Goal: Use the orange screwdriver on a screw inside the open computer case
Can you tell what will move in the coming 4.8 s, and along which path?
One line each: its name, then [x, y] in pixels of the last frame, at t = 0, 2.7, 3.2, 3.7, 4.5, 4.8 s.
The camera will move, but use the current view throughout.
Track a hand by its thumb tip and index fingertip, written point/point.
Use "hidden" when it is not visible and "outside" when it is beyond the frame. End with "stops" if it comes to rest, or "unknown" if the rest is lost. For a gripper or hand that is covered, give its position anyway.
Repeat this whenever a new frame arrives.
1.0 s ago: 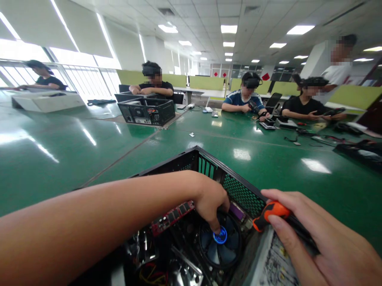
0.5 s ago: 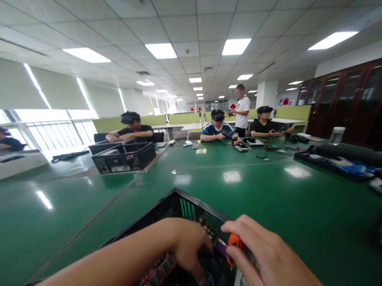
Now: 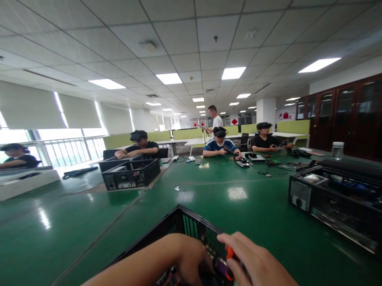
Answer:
orange and black screwdriver: [230, 254] hidden hidden [208, 269] [204, 283] [203, 285]
left hand: outside/[213, 279] outside/[213, 284] outside outside outside outside

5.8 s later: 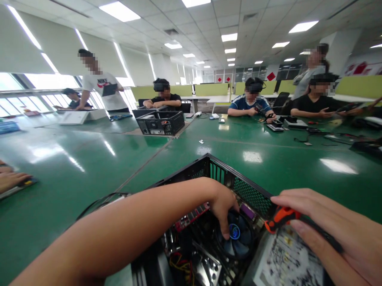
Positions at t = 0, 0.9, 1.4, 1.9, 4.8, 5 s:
orange and black screwdriver: [284, 215] [273, 206] [273, 204] [287, 202] hidden [286, 207]
right hand: [292, 232]/[274, 210] [281, 212]/[264, 198] [280, 209]/[264, 195] [295, 211]/[278, 193] unknown

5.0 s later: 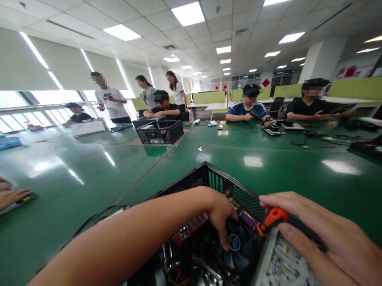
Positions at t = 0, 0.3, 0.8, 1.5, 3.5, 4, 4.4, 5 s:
orange and black screwdriver: [275, 217] [272, 214] [263, 206] [263, 210] hidden [256, 246] [256, 243] [276, 214]
left hand: [223, 253]/[239, 239] [220, 250]/[229, 234] [219, 244]/[225, 228] [220, 248]/[225, 231] [222, 246]/[226, 230] [221, 244]/[225, 232] [222, 246]/[225, 233] [223, 248]/[230, 236]
right hand: [278, 226]/[262, 203] [276, 224]/[259, 198] [266, 211]/[251, 191] [264, 216]/[248, 197] unknown

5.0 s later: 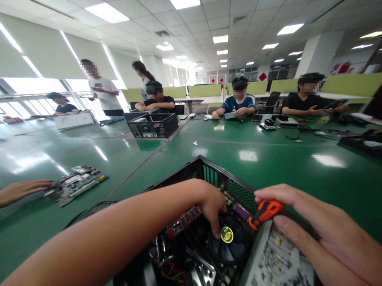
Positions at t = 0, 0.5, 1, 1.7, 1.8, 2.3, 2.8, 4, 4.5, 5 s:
orange and black screwdriver: [270, 209] [262, 201] [256, 198] [253, 228] [248, 232] [241, 232] [243, 231] [255, 201] [261, 210] [242, 232]
left hand: [215, 243]/[223, 231] [213, 241]/[220, 228] [212, 240]/[219, 226] [213, 244]/[221, 227] [211, 243]/[220, 226] [209, 239]/[218, 228] [215, 241]/[236, 226] [216, 239]/[231, 218] [214, 240]/[232, 226] [213, 241]/[228, 227]
right hand: [271, 218]/[251, 195] [265, 206]/[248, 188] [260, 207]/[244, 190] [256, 233]/[239, 215] [251, 236]/[236, 217] [239, 231]/[230, 214] [251, 236]/[235, 223] [254, 207]/[244, 195] [264, 217]/[249, 199] [245, 239]/[228, 219]

